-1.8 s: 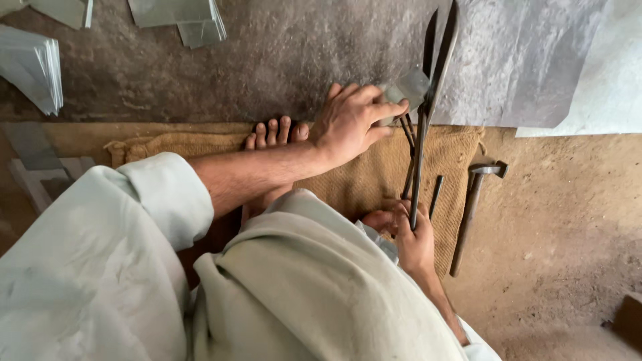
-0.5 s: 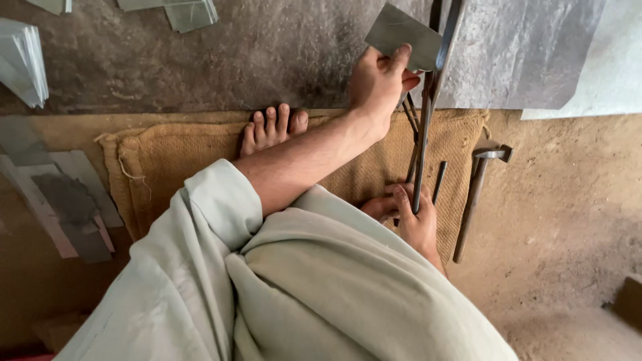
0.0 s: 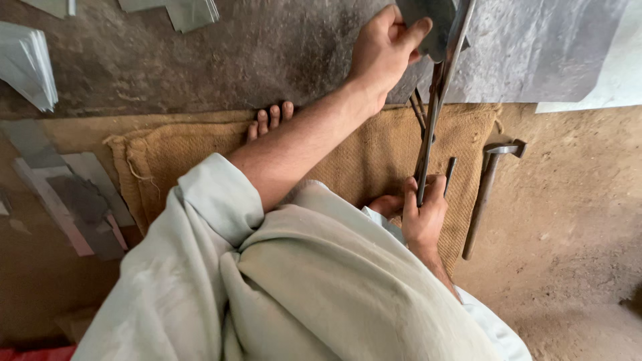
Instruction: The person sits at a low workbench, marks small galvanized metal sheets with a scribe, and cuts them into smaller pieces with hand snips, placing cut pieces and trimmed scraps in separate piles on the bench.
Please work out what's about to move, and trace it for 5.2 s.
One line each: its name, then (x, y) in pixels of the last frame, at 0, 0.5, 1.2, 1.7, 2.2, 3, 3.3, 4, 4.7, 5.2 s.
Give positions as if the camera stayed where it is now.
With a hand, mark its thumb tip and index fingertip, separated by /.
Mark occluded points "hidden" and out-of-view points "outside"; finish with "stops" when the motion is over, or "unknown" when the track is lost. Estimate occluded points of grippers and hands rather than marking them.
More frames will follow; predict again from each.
small galvanized metal sheet: (429, 22) (424, 24) (422, 38) (413, 48) (391, 24) outside outside (432, 34) (435, 38) (428, 53)
left hand: (425, 26)/(422, 29) (424, 40)/(421, 40) (422, 56)/(419, 59) (414, 62)/(417, 64) (389, 38)/(386, 32) unknown
right hand: (410, 180)/(421, 183) (411, 184)/(414, 180) (410, 180)/(414, 173) (409, 179)/(411, 171) (410, 170)/(415, 170) (412, 176)/(418, 166) (408, 177)/(416, 161) (412, 194)/(414, 183) (413, 183)/(401, 189) (411, 179)/(410, 184)

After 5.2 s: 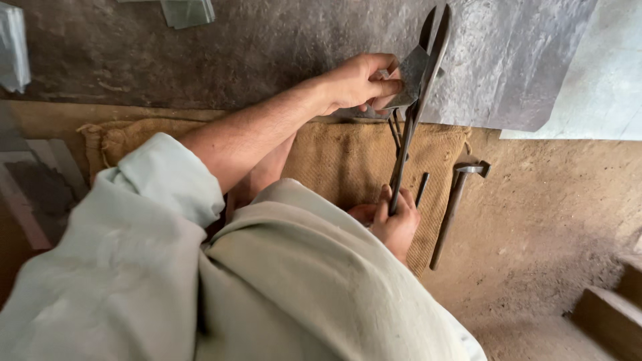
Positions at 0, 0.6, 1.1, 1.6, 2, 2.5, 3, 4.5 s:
small galvanized metal sheet: (407, 78) (405, 90) (400, 100) (393, 104) (392, 99) (388, 101) (386, 91) (403, 63)
left hand: (398, 89)/(395, 89) (393, 102)/(393, 102) (394, 109)/(395, 106) (387, 112)/(393, 103) (382, 109)/(387, 94) (382, 105)/(390, 89) (375, 89)/(395, 77) (403, 72)/(395, 35)
right hand: (385, 192)/(384, 198) (379, 197)/(380, 200) (387, 208)/(380, 201) (384, 208)/(388, 192) (384, 206)/(380, 201) (384, 212)/(392, 195) (383, 208)/(389, 194) (386, 206)/(389, 192)

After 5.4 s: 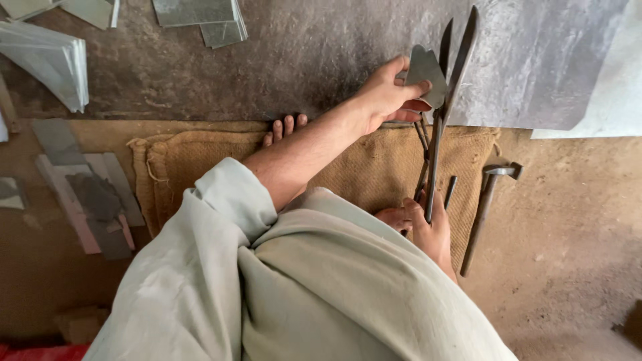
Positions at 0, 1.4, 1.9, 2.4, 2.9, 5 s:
small galvanized metal sheet: (426, 77) outside (332, 40) stops
small galvanized metal sheet: (194, 10) (194, 10) (194, 10) outside (376, 125) hidden
left hand: (425, 89)/(422, 67) outside (250, 5)/outside outside (372, 152)/(381, 98) (323, 112)/(331, 78)
right hand: (412, 204)/(416, 197) (410, 193)/(420, 187) (408, 181)/(416, 168) (409, 177)/(440, 162) (342, 172)/(362, 127) unknown

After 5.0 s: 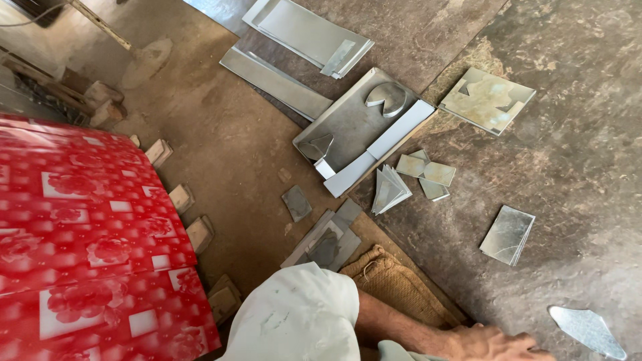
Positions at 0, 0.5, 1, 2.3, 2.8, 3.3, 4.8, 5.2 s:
left hand: outside/(553, 359) outside/(543, 340) outside outside outside outside outside outside

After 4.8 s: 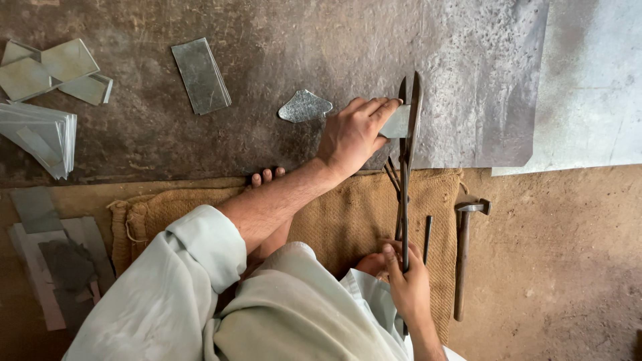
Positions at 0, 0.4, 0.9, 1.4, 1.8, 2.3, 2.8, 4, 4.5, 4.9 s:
small galvanized metal sheet: (393, 121) (394, 122) (391, 121) (392, 121) (389, 142) (390, 145) (388, 153) (385, 135) (380, 120) (387, 108)
left hand: (386, 143)/(392, 100) (385, 143)/(391, 102) (390, 129)/(392, 89) (379, 150)/(389, 136) (389, 176)/(392, 153) (393, 180)/(394, 152) (391, 187)/(393, 159) (365, 154)/(382, 144) (373, 133)/(352, 117) (385, 117)/(383, 116)

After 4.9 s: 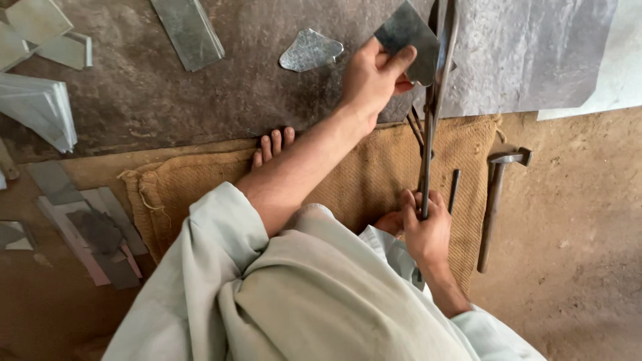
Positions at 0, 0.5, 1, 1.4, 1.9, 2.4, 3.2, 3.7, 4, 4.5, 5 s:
small galvanized metal sheet: (411, 42) (415, 53) (414, 55) (413, 73) (372, 66) (388, 64) (415, 59) (423, 62) (423, 61) (424, 75) (420, 84)
left hand: (408, 54)/(406, 52) (419, 62)/(415, 60) (416, 71)/(415, 73) (412, 83)/(411, 90) (371, 73)/(364, 62) outside (413, 60)/(413, 48) (420, 63)/(419, 54) (416, 67)/(419, 58) (417, 84)/(409, 88) (414, 90)/(411, 93)
right hand: (406, 196)/(409, 204) (416, 202)/(427, 181) (416, 193)/(423, 189) (413, 194)/(417, 186) (412, 184)/(419, 190) (411, 188)/(417, 188) (420, 205)/(412, 194) (409, 202)/(405, 199) (413, 195)/(416, 198) (410, 201)/(409, 209) (418, 204)/(413, 193)

